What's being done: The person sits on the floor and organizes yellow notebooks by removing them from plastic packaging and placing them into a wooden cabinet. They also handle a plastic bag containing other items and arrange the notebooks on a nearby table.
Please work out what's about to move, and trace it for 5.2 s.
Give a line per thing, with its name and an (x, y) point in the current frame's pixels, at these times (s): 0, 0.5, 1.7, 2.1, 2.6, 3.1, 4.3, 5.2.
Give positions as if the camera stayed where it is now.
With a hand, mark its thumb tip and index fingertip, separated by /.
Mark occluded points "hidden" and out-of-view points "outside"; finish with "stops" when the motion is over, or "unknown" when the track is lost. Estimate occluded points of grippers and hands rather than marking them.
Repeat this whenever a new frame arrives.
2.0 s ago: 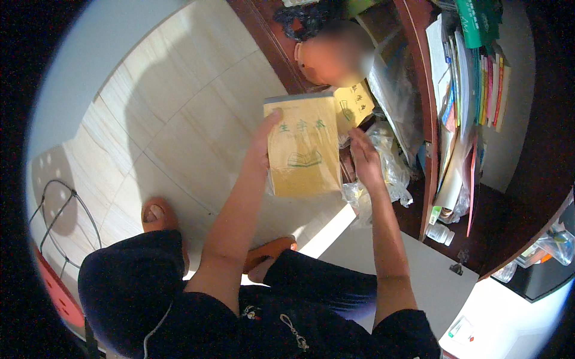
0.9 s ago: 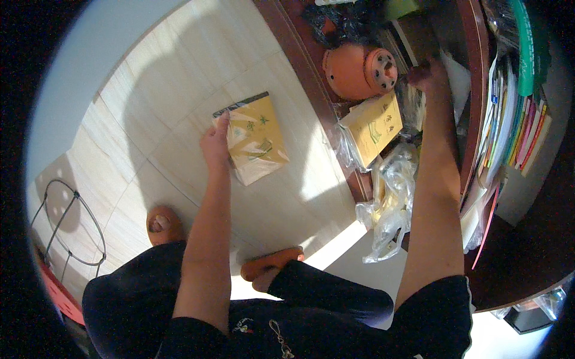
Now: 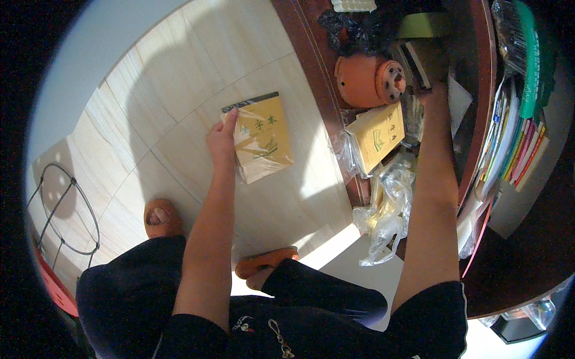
plastic-wrapped pack of yellow notebooks with black binding: (259, 137) (260, 136) (262, 135) (261, 134) (261, 135) (259, 134) (262, 135) (275, 137)
stack of yellow math notebooks: hidden hidden (427, 125) (430, 130) (441, 124) (413, 133) (424, 139) (388, 202)
left hand: (235, 110)/(237, 126) (235, 109)/(238, 126) (236, 110)/(238, 127) (240, 108)/(240, 126) (237, 109)/(240, 124) (239, 110)/(239, 127) (243, 112)/(242, 125) (288, 130)/(262, 111)
right hand: (434, 74)/(429, 70) (427, 80)/(424, 76) (431, 107)/(438, 100) (427, 106)/(439, 106) (455, 101)/(459, 98) (420, 122)/(418, 129) (411, 142)/(431, 132) (399, 237)/(408, 219)

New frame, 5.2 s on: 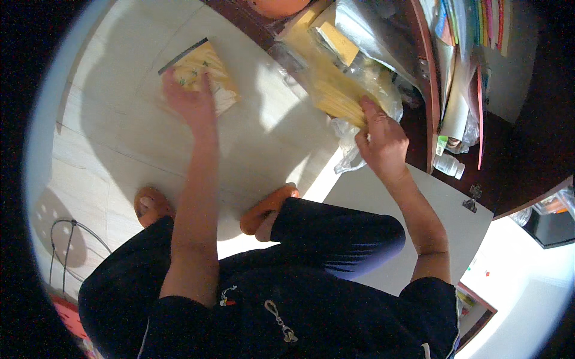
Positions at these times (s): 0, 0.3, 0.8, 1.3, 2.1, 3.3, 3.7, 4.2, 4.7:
stack of yellow math notebooks: (340, 92) (336, 96) (364, 127) (374, 146) (392, 181) (380, 135) (383, 136) (390, 128) (389, 130)
clear plastic bag of yellowish items: (375, 90) (375, 90) (375, 90) (375, 90) (362, 102) (378, 112) stops
left hand: (205, 71)/(174, 69) (325, 108)/(311, 78) (325, 102)/(332, 87) (329, 87)/(330, 78) (333, 136)/(322, 131) (322, 112)/(321, 108) (328, 124)/(325, 121) (325, 127)/(320, 127) (322, 131)/(317, 132)
right hand: (369, 127)/(366, 99) (359, 133)/(358, 103) (372, 116)/(403, 85) (361, 145)/(363, 125) (402, 186)/(391, 184) (351, 131)/(354, 127) (337, 140)/(339, 135) (358, 138)/(358, 135) (339, 130)/(344, 130)

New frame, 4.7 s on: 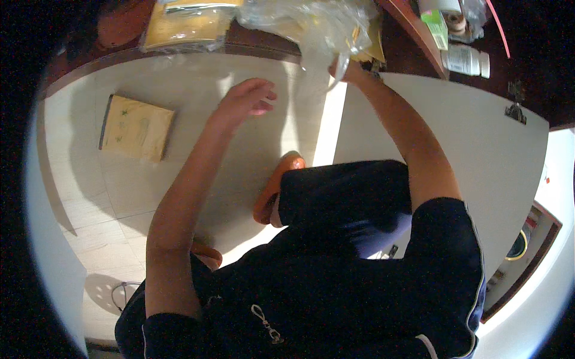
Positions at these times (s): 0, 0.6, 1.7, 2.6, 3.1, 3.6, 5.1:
stack of yellow math notebooks: (369, 43) (370, 44) (370, 42) (365, 27) stops
clear plastic bag of yellowish items: (314, 25) (314, 21) (303, 20) (276, 13) (273, 25) (304, 12) (297, 12)
left hand: (269, 87)/(273, 89) (277, 71)/(286, 74) (156, 29)/(176, 8) (253, 58)/(240, 22) (271, 89)/(271, 72) (309, 11)/outside (268, 45)/(279, 17)
right hand: (324, 69)/(332, 67) (305, 93)/(304, 96) (350, 49)/(336, 49) (306, 20)/(300, 23) (328, 35)/(323, 55) (338, 42)/(325, 44) outside

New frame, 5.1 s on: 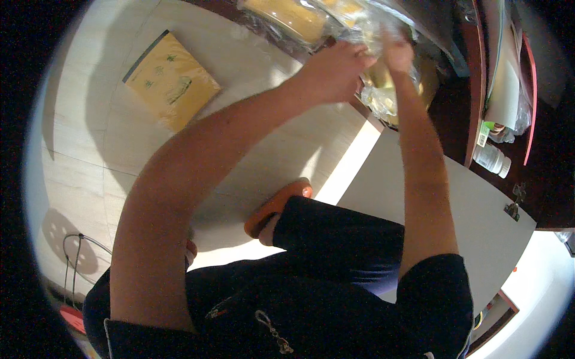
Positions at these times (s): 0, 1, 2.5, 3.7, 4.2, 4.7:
plastic-wrapped pack of yellow notebooks with black binding: (172, 80) (172, 80) (172, 80) (172, 80) (186, 75) (191, 75)
stack of yellow math notebooks: (426, 81) (427, 78) (418, 103) (420, 98) stops
clear plastic bag of yellowish items: (376, 54) (383, 59) (382, 69) stops
left hand: (353, 76)/(377, 59) (308, 129)/(316, 116) (286, 137)/(282, 134) (183, 154)/(183, 148) (160, 66)/(158, 61) (158, 72)/(156, 60)
right hand: (380, 36)/(388, 32) (387, 115)/(411, 88) (392, 125)/(400, 114) (260, 36)/(256, 37) (278, 30)/(277, 31) (227, 91)/(240, 79)

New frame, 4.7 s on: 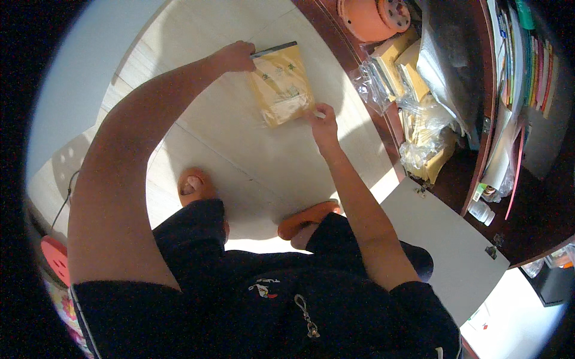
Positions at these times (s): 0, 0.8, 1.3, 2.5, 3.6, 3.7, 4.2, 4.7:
plastic-wrapped pack of yellow notebooks with black binding: (280, 84) (272, 102) (269, 113) (273, 116) (282, 120) (283, 121) (286, 118) (294, 105)
white foam wrapping sheet: (447, 79) (447, 79) (447, 79) (458, 58) (445, 56) (441, 62) (449, 15) (450, 61)
left hand: (251, 67)/(250, 55) (255, 70)/(247, 69) (268, 88)/(258, 82) (279, 91)/(278, 87) (291, 96)/(294, 90) (289, 96)/(291, 93) (295, 96)/(294, 89) (300, 78)/(303, 74)
right hand: (307, 112)/(317, 105) (296, 103)/(293, 110) (290, 99)/(287, 102) (453, 76)/(459, 73) (445, 50)/(439, 42) (435, 52)/(430, 44) (460, 21)/(448, 17) (366, 75)/(360, 72)

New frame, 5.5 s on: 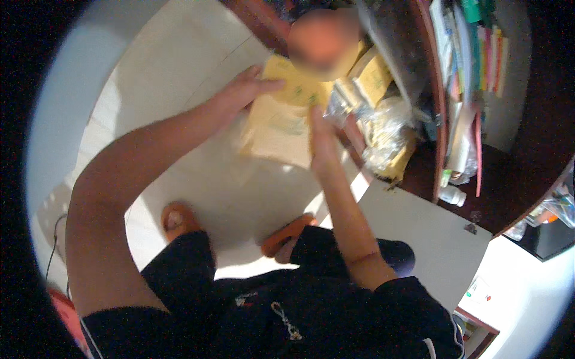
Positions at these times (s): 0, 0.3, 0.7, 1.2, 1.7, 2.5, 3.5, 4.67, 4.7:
plastic-wrapped pack of yellow notebooks with black binding: (286, 112) (306, 100) (350, 122) (376, 197) (365, 190) (340, 148) (343, 141) (337, 185) (337, 186)
left hand: (282, 80)/(276, 81) (293, 108)/(288, 112) (297, 140)/(280, 135) (343, 253)/(344, 248) (295, 270)/(302, 260) (337, 109)/(331, 109) (317, 66)/(337, 97) (322, 155)/(331, 165) (321, 154)/(331, 164)
right hand: (316, 108)/(300, 108) (344, 97)/(325, 93) (388, 126)/(364, 121) (392, 189)/(370, 180) (394, 194)/(378, 183) (326, 231)/(329, 218) (360, 203)/(348, 193) (366, 207)/(359, 200) (365, 207)/(359, 201)

